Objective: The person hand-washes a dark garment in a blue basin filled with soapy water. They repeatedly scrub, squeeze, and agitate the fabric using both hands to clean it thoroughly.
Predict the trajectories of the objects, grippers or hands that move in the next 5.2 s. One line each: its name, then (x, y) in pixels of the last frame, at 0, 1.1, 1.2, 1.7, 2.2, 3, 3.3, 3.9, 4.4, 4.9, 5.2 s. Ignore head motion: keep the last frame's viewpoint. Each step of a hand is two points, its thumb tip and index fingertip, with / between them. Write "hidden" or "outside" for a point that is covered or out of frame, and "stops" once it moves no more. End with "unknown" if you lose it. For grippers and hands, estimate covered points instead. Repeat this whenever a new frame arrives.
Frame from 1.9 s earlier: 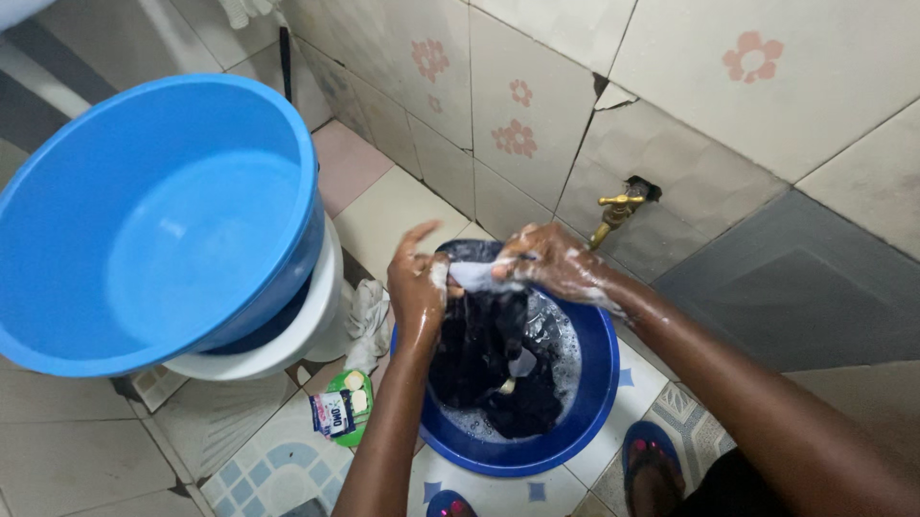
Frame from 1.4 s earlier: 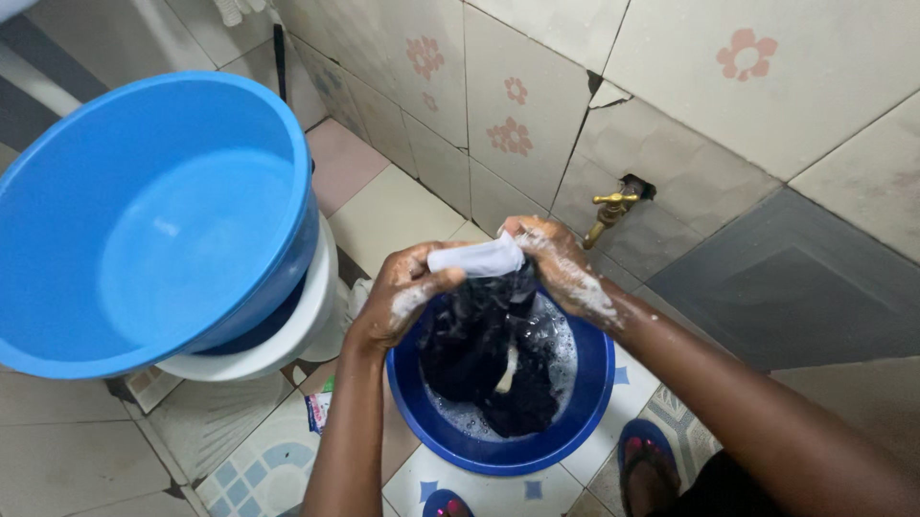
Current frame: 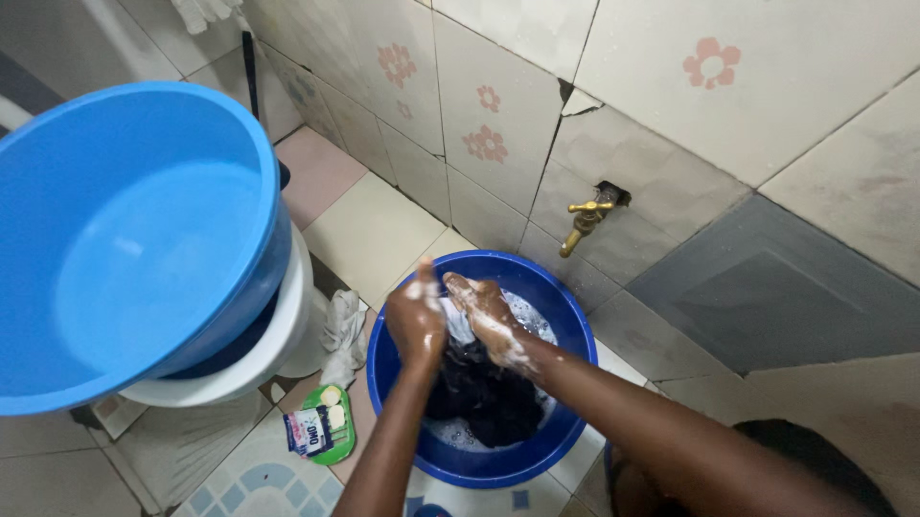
dark garment with white trim: (474, 371) (464, 341) (464, 332) (441, 338) (443, 346) (447, 385) (425, 376) (433, 365) (473, 373) (462, 359) (449, 359)
left hand: (426, 264)/(430, 305) (403, 315)/(405, 303) (409, 301)/(412, 290) (432, 295)/(430, 296) (414, 298)/(411, 302) (461, 295)/(463, 297) (427, 287)/(431, 285) (522, 317)/(524, 310) (446, 246)/(451, 275) (442, 237)/(447, 277) (439, 292)/(438, 297)
right hand: (461, 279)/(464, 302) (433, 275)/(429, 268) (419, 272)/(417, 291) (484, 313)/(460, 299) (481, 288)/(474, 284) (437, 308)/(425, 314) (445, 298)/(448, 308) (472, 242)/(476, 274) (452, 262)/(443, 277) (469, 248)/(467, 262) (471, 239)/(481, 267)

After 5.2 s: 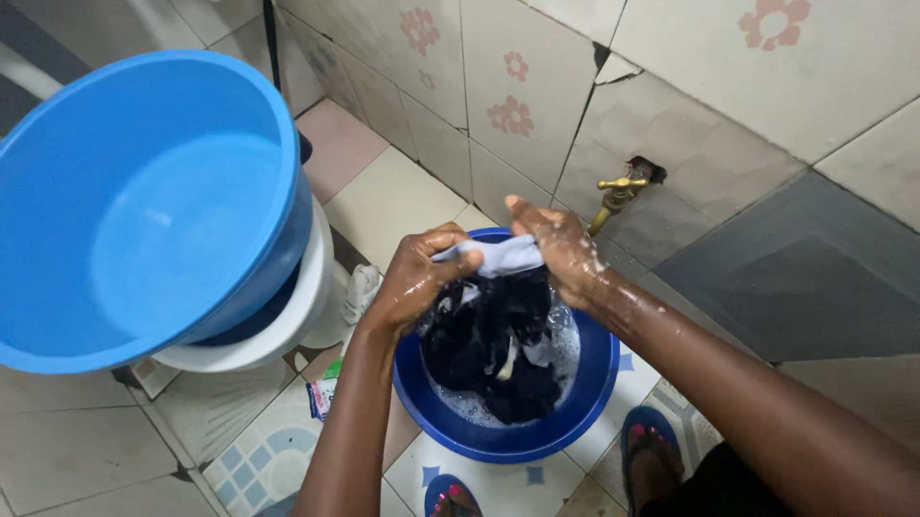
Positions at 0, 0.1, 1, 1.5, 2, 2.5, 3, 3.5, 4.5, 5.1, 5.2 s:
dark garment with white trim: (489, 327) (486, 327) (524, 355) (516, 348) (486, 329) (517, 304) (493, 277) (483, 317) (519, 342) (504, 340) (524, 346)
left hand: (484, 257)/(481, 263) (458, 218)/(461, 245) (543, 258)/(542, 262) (514, 227)/(519, 245) (450, 205)/(456, 245) (521, 308)/(506, 273) (541, 322)/(547, 314) (444, 252)/(427, 270) (528, 243)/(518, 264) (556, 258)/(537, 294) (512, 237)/(508, 247)
right hand: (515, 205)/(524, 235) (497, 218)/(529, 258) (493, 238)/(486, 268) (491, 231)/(477, 249) (483, 242)/(486, 263) (516, 208)/(519, 205) (517, 209)/(502, 202) (502, 227)/(485, 235) (495, 235)/(484, 251) (489, 229)/(481, 246) (488, 223)/(482, 241)

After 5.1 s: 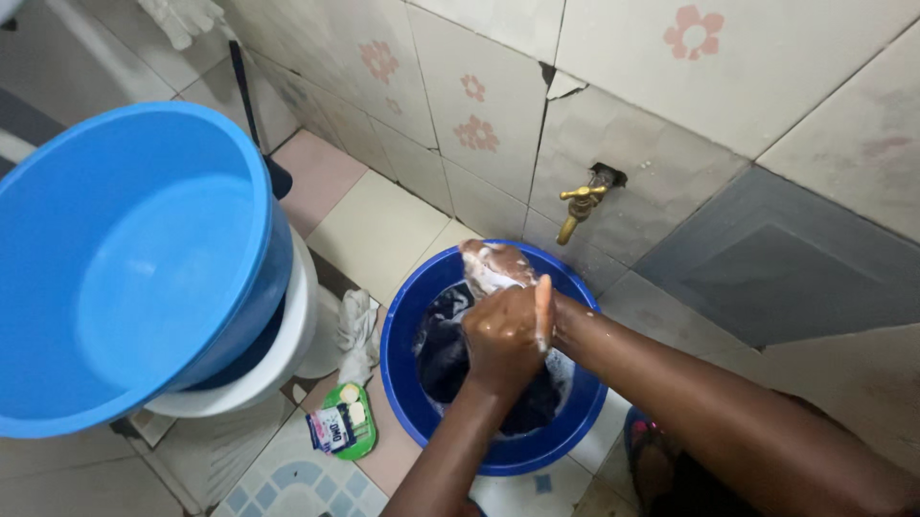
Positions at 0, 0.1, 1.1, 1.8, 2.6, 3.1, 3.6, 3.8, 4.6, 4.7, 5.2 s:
dark garment with white trim: (482, 356) (502, 360) (452, 355) (479, 364) (442, 337) (450, 321) (446, 353) (478, 370) (467, 347) (461, 351) (486, 361)
left hand: (523, 274)/(509, 309) (480, 256)/(479, 266) (517, 291)/(522, 290) (509, 282)/(499, 281) (338, 230)/(359, 225) (416, 316)/(384, 293) (517, 301)/(511, 307) (485, 277)/(483, 295) (412, 259)/(416, 255) (429, 271)/(429, 262) (434, 359)/(442, 321)
right hand: (461, 250)/(456, 265) (459, 244)/(457, 260) (465, 247)/(462, 260) (446, 263)/(439, 287) (433, 274)/(442, 282) (477, 228)/(474, 235) (443, 261)/(436, 273) (441, 273)/(434, 286) (447, 269)/(440, 278) (453, 266)/(446, 275) (467, 285)/(466, 289)

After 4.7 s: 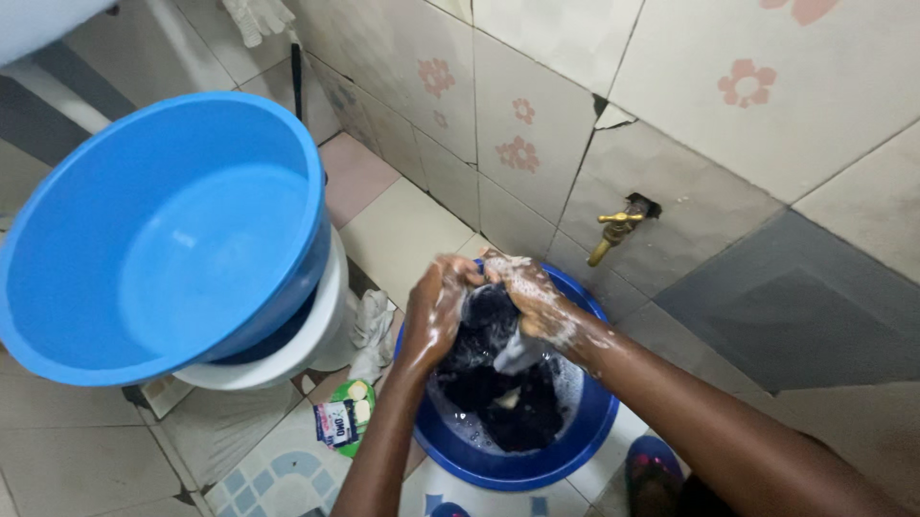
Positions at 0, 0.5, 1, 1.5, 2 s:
dark garment with white trim: (486, 352) (510, 364) (477, 327) (521, 369) (503, 356)
left hand: (464, 272)/(463, 263) (461, 356)/(471, 320) (405, 292)/(407, 270) (530, 349)/(480, 282) (459, 315)/(461, 309)
right hand: (485, 269)/(476, 277) (496, 288)/(494, 293) (520, 263)/(518, 265) (501, 274)/(494, 271) (537, 320)/(540, 321)

